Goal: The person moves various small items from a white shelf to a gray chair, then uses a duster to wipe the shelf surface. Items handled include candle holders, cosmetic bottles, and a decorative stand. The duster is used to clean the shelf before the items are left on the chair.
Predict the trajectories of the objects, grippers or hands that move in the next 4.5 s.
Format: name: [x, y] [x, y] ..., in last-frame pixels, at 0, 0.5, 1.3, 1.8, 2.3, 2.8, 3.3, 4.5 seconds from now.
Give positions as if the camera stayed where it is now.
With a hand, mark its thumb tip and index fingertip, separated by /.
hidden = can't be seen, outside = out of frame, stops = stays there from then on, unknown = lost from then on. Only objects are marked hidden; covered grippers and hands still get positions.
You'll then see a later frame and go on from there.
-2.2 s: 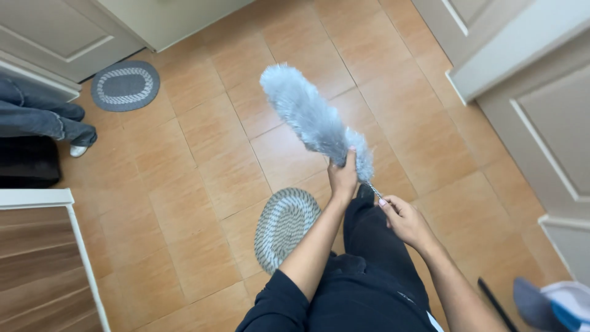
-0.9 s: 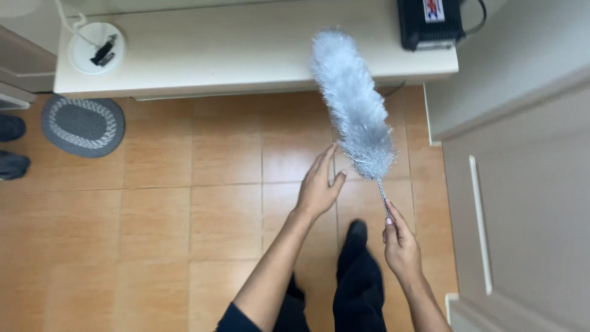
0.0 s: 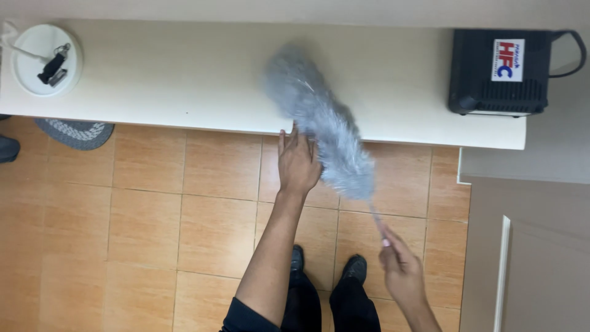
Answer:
gray fluffy duster: [327, 134] [386, 121] [358, 131] [344, 145] [317, 154] [389, 161] [366, 169] [378, 118]
left hand: [316, 138]/[303, 122] [281, 130]/[266, 110] [257, 120]/[241, 99] [251, 124]/[239, 102] [277, 140]/[265, 117] [336, 138]/[321, 113] [326, 143]/[315, 121] [314, 153]/[300, 121]
right hand: [380, 251]/[378, 226] [386, 227]/[387, 206] [374, 223]/[376, 204] [359, 242]/[357, 225] [371, 251]/[369, 232] [401, 259]/[398, 240] [414, 258]/[408, 237] [353, 237]/[358, 219]

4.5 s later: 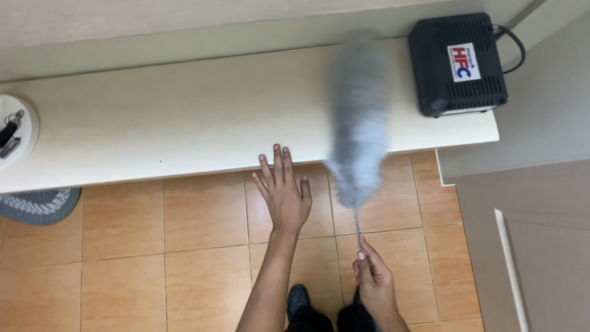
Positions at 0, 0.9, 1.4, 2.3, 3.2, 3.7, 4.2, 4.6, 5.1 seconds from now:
gray fluffy duster: [358, 134] [380, 140] [357, 156] [376, 161] [321, 151] [262, 167] [244, 154] [233, 142] [157, 170]
left hand: [302, 178]/[284, 148] [338, 171]/[314, 148] [358, 156]/[333, 148] [355, 144]/[322, 143] [317, 181]/[302, 161] [209, 221]/[189, 201] [160, 203]/[141, 183] [152, 188]/[135, 169] [139, 179]/[122, 180]
right hand: [359, 259]/[360, 238] [400, 252]/[397, 230] [442, 231]/[426, 213] [462, 221]/[442, 207] [399, 254]/[388, 232] [295, 269]/[296, 244] [231, 281]/[233, 256] [242, 266]/[244, 242] [253, 261]/[245, 243]

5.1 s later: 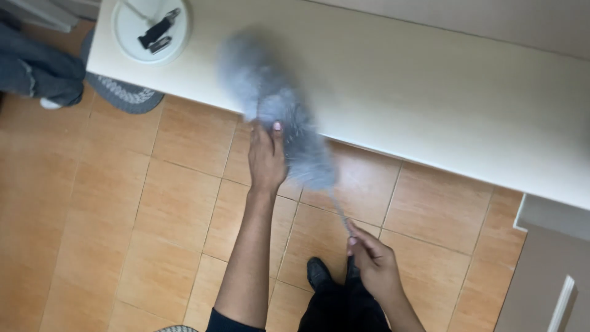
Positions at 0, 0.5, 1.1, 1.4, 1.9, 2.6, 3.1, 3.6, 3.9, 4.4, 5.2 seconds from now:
gray fluffy duster: [288, 120] [330, 102] [323, 104] [291, 91] [289, 83] [196, 65] [189, 62] [214, 70] [209, 66] [152, 32] [189, 49]
white cat-ear mirror stand with tray base: [150, 28] [150, 28] [150, 28] [150, 28] [139, 42] [107, 93] [115, 90] [119, 81] [121, 77] [123, 78] [132, 115]
black strap keychain with USB drive: [159, 32] [159, 32] [159, 32] [159, 32] [177, 54] [175, 120] [219, 146] stops
left hand: [277, 126]/[254, 119] [272, 130]/[261, 112] [222, 137]/[208, 115] [157, 54]/[130, 37] [115, 20]/[120, 14] [80, 56]/[89, 48] [91, 48]/[101, 44] [93, 37]/[107, 39] [94, 32]/[107, 37] [89, 31]/[101, 34] [83, 94]/[85, 89]
right hand: [353, 245]/[349, 224] [352, 241]/[350, 217] [296, 232]/[304, 211] [283, 229]/[290, 210] [270, 217]/[280, 198] [212, 181]/[219, 163] [202, 172]/[213, 156] [213, 190]/[224, 176] [206, 192]/[219, 177] [146, 113]/[159, 117] [167, 141]/[167, 144]

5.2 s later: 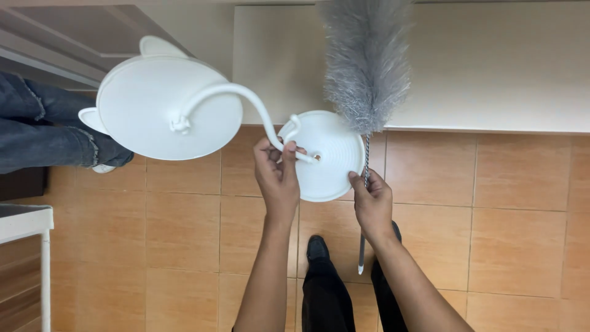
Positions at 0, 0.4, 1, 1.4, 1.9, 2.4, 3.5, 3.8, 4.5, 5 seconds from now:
gray fluffy duster: [367, 74] [415, 87] [491, 97] [479, 97] [363, 92] [353, 100] [343, 122] [343, 123] [408, 103] [333, 87]
white cat-ear mirror stand with tray base: [313, 155] [346, 174] [379, 188] [372, 187] [340, 197] [341, 209] [365, 241] [371, 243] [318, 238] [321, 228]
left hand: [292, 145]/[282, 140] [343, 167]/[329, 161] [376, 183]/[363, 176] [369, 189]/[365, 182] [342, 201]/[343, 196] [325, 230]/[327, 211] [326, 209]/[340, 218] [324, 215]/[347, 229] [279, 206]/[288, 227] [286, 197]/[296, 215]
right hand: [352, 172]/[347, 175] [378, 199]/[376, 201] [411, 210]/[409, 207] [406, 212]/[404, 205] [372, 205]/[368, 206] [379, 208]/[374, 207] [379, 236]/[396, 245] [381, 236]/[394, 241] [400, 209]/[393, 199] [366, 207]/[368, 186]

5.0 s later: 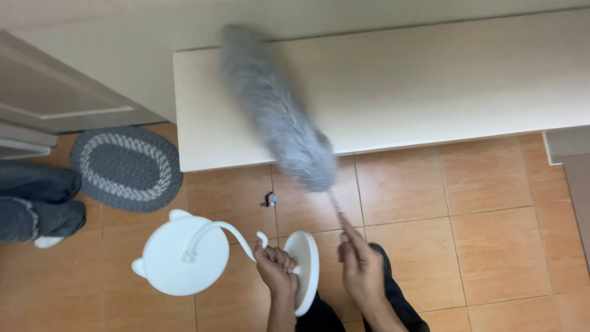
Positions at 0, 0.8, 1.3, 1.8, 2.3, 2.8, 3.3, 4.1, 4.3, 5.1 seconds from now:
gray fluffy duster: [284, 120] [199, 189] [440, 117] outside [452, 112] [279, 191] [271, 103] [337, 146] [342, 154] [337, 148]
white cat-ear mirror stand with tray base: [298, 270] [281, 286] [331, 285] [421, 271] [417, 263] [317, 290] [238, 303] [205, 177] [216, 139] [232, 118]
left hand: [256, 242]/[270, 260] [244, 248]/[253, 270] [303, 242]/[309, 264] [397, 226]/[401, 250] [384, 220]/[391, 245] [276, 252]/[287, 278] [201, 268]/[210, 291] [157, 142]/[188, 161] [184, 94]/[208, 99] [237, 101]/[224, 99]
right hand: [340, 238]/[338, 215] [308, 250]/[300, 223] [476, 232]/[473, 213] outside [493, 240]/[479, 219] [385, 259]/[372, 239] [328, 218]/[320, 194] [387, 275]/[384, 253] [394, 279]/[391, 257] [361, 279]/[363, 256]

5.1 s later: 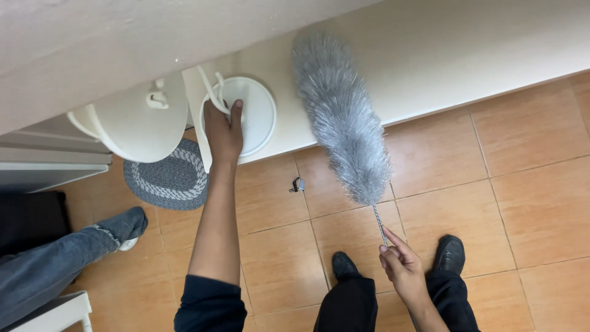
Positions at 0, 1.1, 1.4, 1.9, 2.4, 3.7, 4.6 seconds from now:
gray fluffy duster: [346, 127] [344, 128] [344, 131] [343, 130] [347, 209] [271, 292] [271, 319]
white cat-ear mirror stand with tray base: [238, 116] [233, 114] [228, 106] [223, 108] [225, 116] stops
black strap keychain with USB drive: [297, 185] [297, 185] [297, 185] [297, 185] hidden [296, 197] [243, 173]
left hand: [240, 100]/[228, 100] [236, 116]/[229, 112] [228, 109]/[222, 103] [225, 113]/[220, 107] [393, 242]/[377, 234] [294, 273]/[295, 266] [317, 290]/[311, 282]
right hand: [382, 250]/[383, 229] [379, 250]/[380, 229] [379, 252]/[379, 230] [386, 251]/[386, 229] [475, 271]/[469, 261] [305, 199]/[300, 196] [241, 175]/[228, 162]

